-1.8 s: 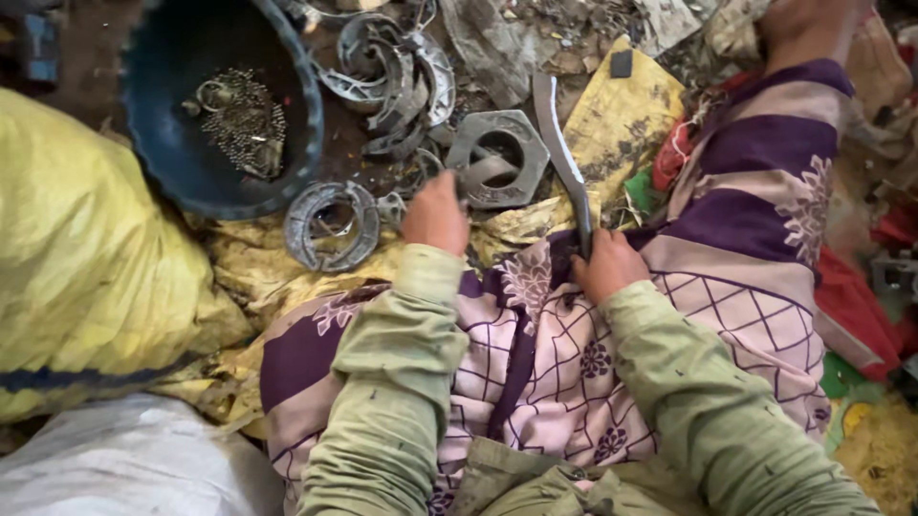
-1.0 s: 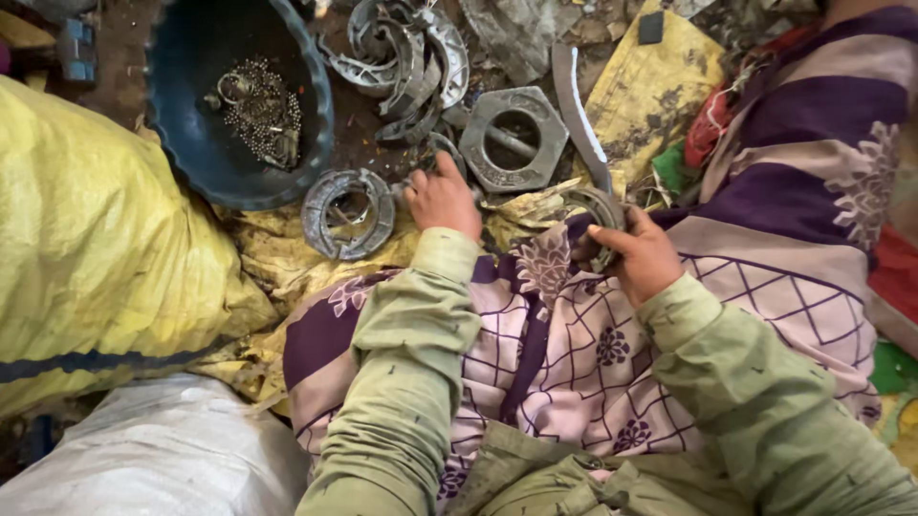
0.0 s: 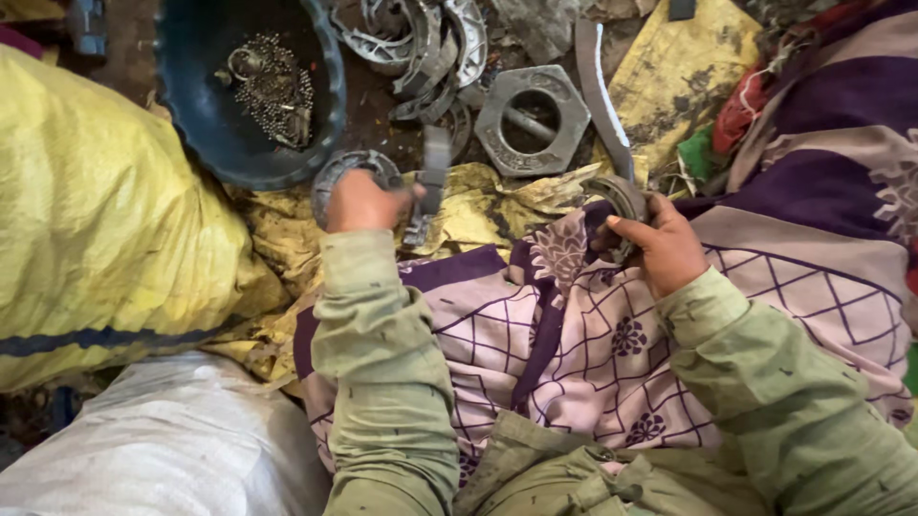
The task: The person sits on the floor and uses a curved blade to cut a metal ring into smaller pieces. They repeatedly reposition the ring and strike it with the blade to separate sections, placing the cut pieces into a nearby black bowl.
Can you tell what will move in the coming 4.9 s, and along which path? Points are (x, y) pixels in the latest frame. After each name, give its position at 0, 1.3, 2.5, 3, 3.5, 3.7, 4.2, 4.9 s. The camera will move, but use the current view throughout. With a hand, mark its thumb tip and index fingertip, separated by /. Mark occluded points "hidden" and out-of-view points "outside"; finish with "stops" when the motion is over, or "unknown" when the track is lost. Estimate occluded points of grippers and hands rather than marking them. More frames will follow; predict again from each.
dark curved metal segment: (620, 199) (614, 203) (608, 210) (609, 210) (610, 142) stops
grey half-ring metal segment: (432, 181) (465, 161) stops
grey cast metal ring: (351, 179) (379, 28) (368, 16) (368, 16) (368, 16) (368, 16) hidden hidden
wide cast metal ring: hidden (350, 197) (370, 170) (378, 172) (536, 207) (570, 213) (402, 14) (414, 10)
small round shiny metal hub: hidden hidden (423, 191) (423, 191) (423, 191) (423, 191) (423, 191) (413, 155)
left hand: (420, 195)/(386, 199) (396, 114)/(383, 89) (324, 130)/(356, 144) (334, 123)/(365, 158) (498, 147)/(533, 174) (560, 204)/(577, 198) (400, 134)/(378, 116) (416, 168)/(409, 152)
right hand: (615, 219)/(615, 201) (609, 225)/(610, 205) (603, 233)/(604, 209) (606, 233)/(606, 209) (624, 210)/(624, 172) (621, 205)/(599, 205) (609, 213)/(596, 213) (605, 218)/(597, 215)

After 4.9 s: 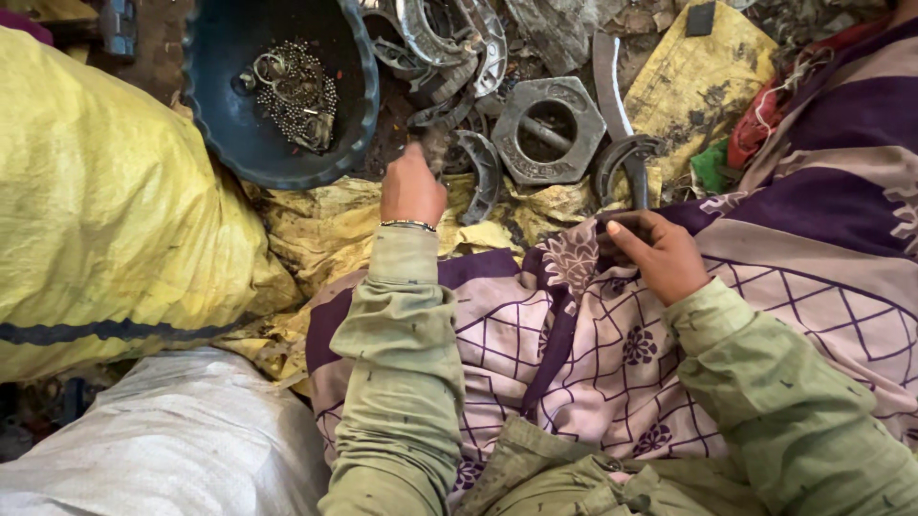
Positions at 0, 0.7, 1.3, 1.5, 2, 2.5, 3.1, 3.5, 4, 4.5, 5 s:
curved steel blade: (617, 119) (617, 119) (617, 119) (617, 119) (617, 119) (617, 119) (616, 125) (675, 134) (588, 87) (592, 102) (568, 96)
dark curved metal segment: (620, 153) (620, 153) (620, 153) (620, 153) (637, 173) (559, 170) (557, 145) (555, 147) (557, 145) (558, 150) (557, 154)
grey half-ring metal segment: (485, 175) (485, 175) (478, 156) (464, 154) (425, 169) stops
small round shiny metal hub: (427, 161) (359, 218) stops
left hand: (429, 173)/(422, 158) (359, 209)/(343, 207) (481, 201)/(442, 151) (457, 199)/(438, 178) (531, 206)/(524, 189) (562, 215)/(559, 174) (525, 169)/(541, 123) (531, 167)/(537, 126) (529, 165)/(538, 128) (520, 162)/(536, 121) (527, 158)/(546, 117)
right hand: (614, 228)/(607, 225) (613, 228)/(611, 222) (575, 236)/(586, 192) (578, 246)/(580, 203) (666, 189)/(672, 172) (597, 239)/(601, 223) (625, 233)/(653, 216) (670, 202)/(669, 206) (626, 222)/(625, 246) (628, 225)/(629, 250) (624, 231)/(634, 247)

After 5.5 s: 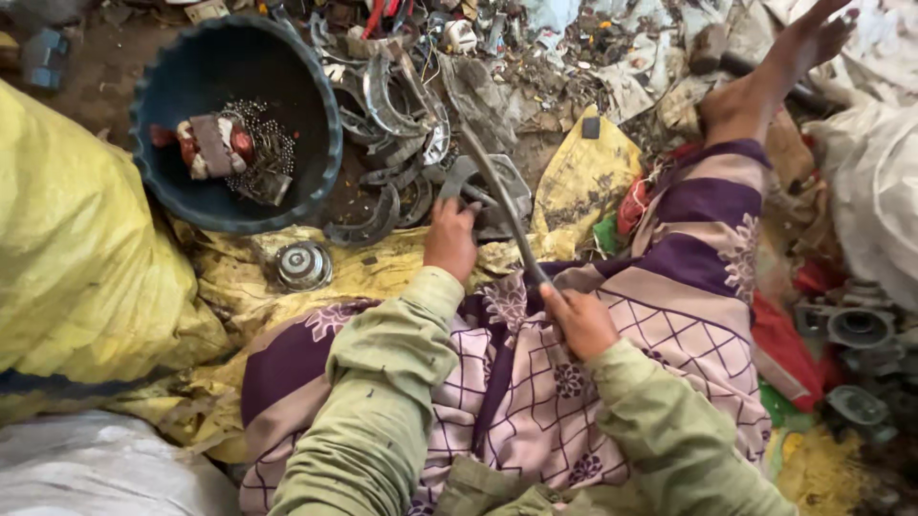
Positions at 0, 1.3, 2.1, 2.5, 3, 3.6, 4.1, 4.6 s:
curved steel blade: (482, 165) hidden (520, 182) (825, 199) (882, 238) (874, 247) (896, 215) (697, 125)
dark curved metal segment: (462, 182) (505, 207) stops
left hand: (471, 220)/(483, 199) (481, 207)/(489, 190) (477, 206)/(489, 184) stops
right hand: (547, 284)/(554, 305) (567, 275)/(569, 270) (558, 271)/(562, 300) (639, 269)/(619, 266) (730, 276)/(705, 254) (758, 238)/(691, 236) (821, 253)/(758, 263) (658, 255)/(653, 258)

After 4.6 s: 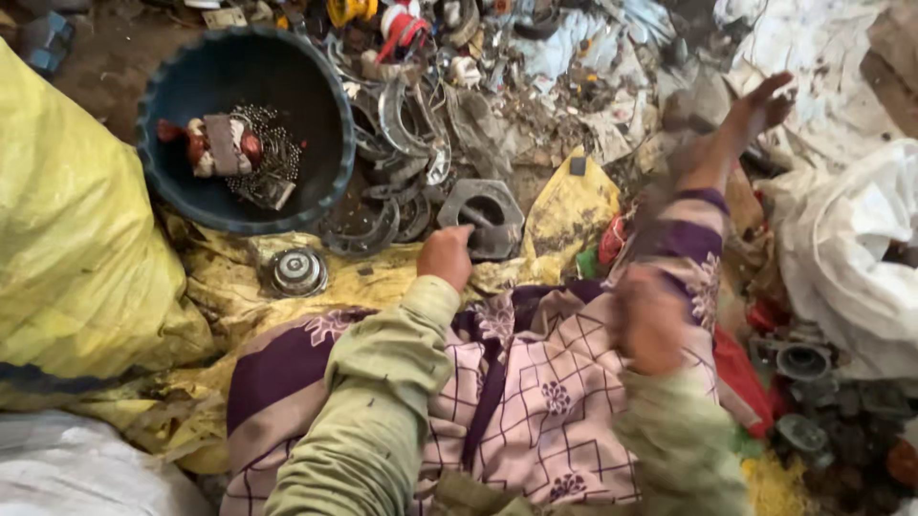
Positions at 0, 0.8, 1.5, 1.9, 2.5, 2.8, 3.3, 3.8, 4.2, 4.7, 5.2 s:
curved steel blade: (674, 172) (844, 286) (820, 229) (811, 206) (576, 206) (504, 207) (605, 235) (789, 287) (563, 225) (501, 213) (505, 227)
dark curved metal segment: (489, 238) (490, 237) (491, 237) (490, 236) (489, 234) (481, 236) (491, 237) (480, 239) (478, 235) (475, 239) (462, 203)
left hand: (466, 225)/(482, 208) (470, 227)/(479, 219) (472, 226)/(481, 221) (473, 225)/(481, 221) (469, 225)/(478, 215) (456, 222)/(463, 218) (469, 225)/(479, 213) (456, 230)/(471, 211) (451, 230)/(467, 208) (456, 226)/(474, 208) (461, 223)/(477, 205)
right hand: (631, 288)/(625, 291) (764, 299)/(723, 279) (599, 285)/(589, 284) (722, 269)/(700, 267) (671, 285)/(666, 260) (539, 305)/(534, 299) (618, 284)/(601, 266) (684, 302)/(652, 278) (568, 292)/(557, 286) (526, 297)/(523, 308) (522, 302)/(524, 333)

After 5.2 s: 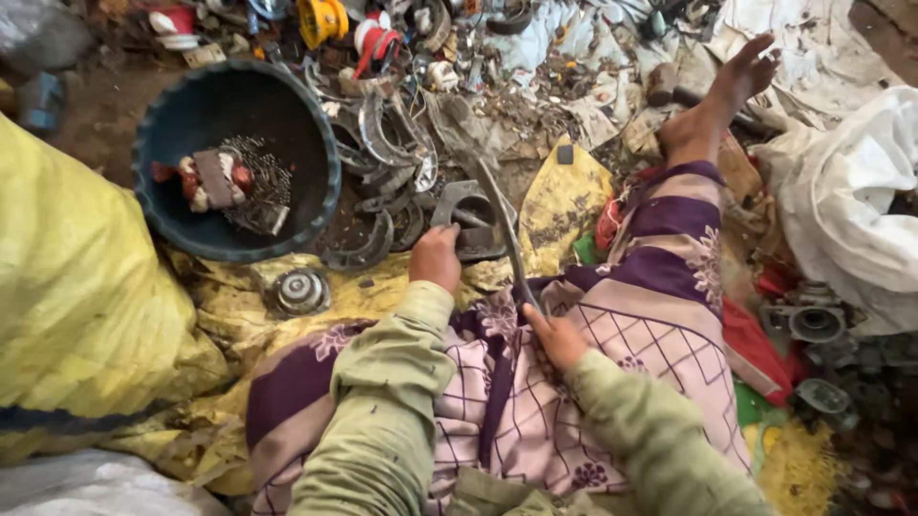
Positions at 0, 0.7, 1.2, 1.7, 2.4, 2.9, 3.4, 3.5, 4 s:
curved steel blade: (503, 222) (532, 227) (510, 222) (508, 217) (525, 228) (514, 227) (511, 224) (510, 224) hidden
dark curved metal segment: (456, 205) (479, 234) (478, 237) (475, 233) (478, 235) (482, 240) (484, 233) (470, 217) (484, 235)
right hand: (529, 295)/(535, 326) (545, 301)/(547, 291) (540, 302)/(537, 291) (539, 297)/(543, 310) (547, 287)/(544, 297) (535, 299)/(531, 302) (544, 290)/(541, 295) (536, 292)/(535, 313) (540, 287)/(553, 288)

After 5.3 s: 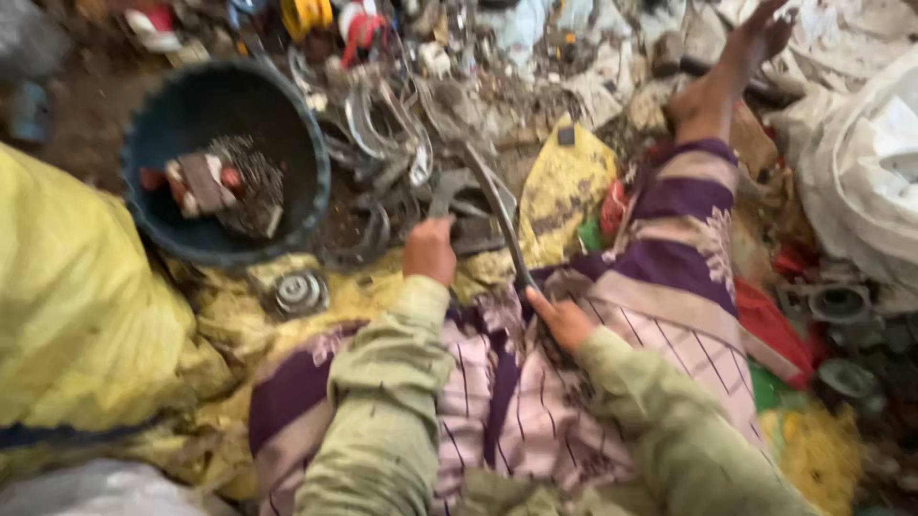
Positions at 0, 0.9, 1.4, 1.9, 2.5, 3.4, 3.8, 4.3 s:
curved steel blade: (501, 215) (577, 154) (542, 228) (525, 235) (530, 228) stops
dark curved metal segment: (450, 193) (460, 229) (449, 237) (421, 226) (435, 226) (440, 252) stops
left hand: (449, 219)/(463, 198) (433, 236)/(434, 222) (480, 281)/(474, 227) (422, 255)/(403, 214) (426, 232)/(427, 215) (443, 256)/(452, 239) (452, 264)/(453, 244) (453, 262)/(450, 245)
right hand: (532, 279)/(538, 308) (585, 262)/(575, 296) (524, 282)/(522, 308) (491, 300)/(498, 311) stops

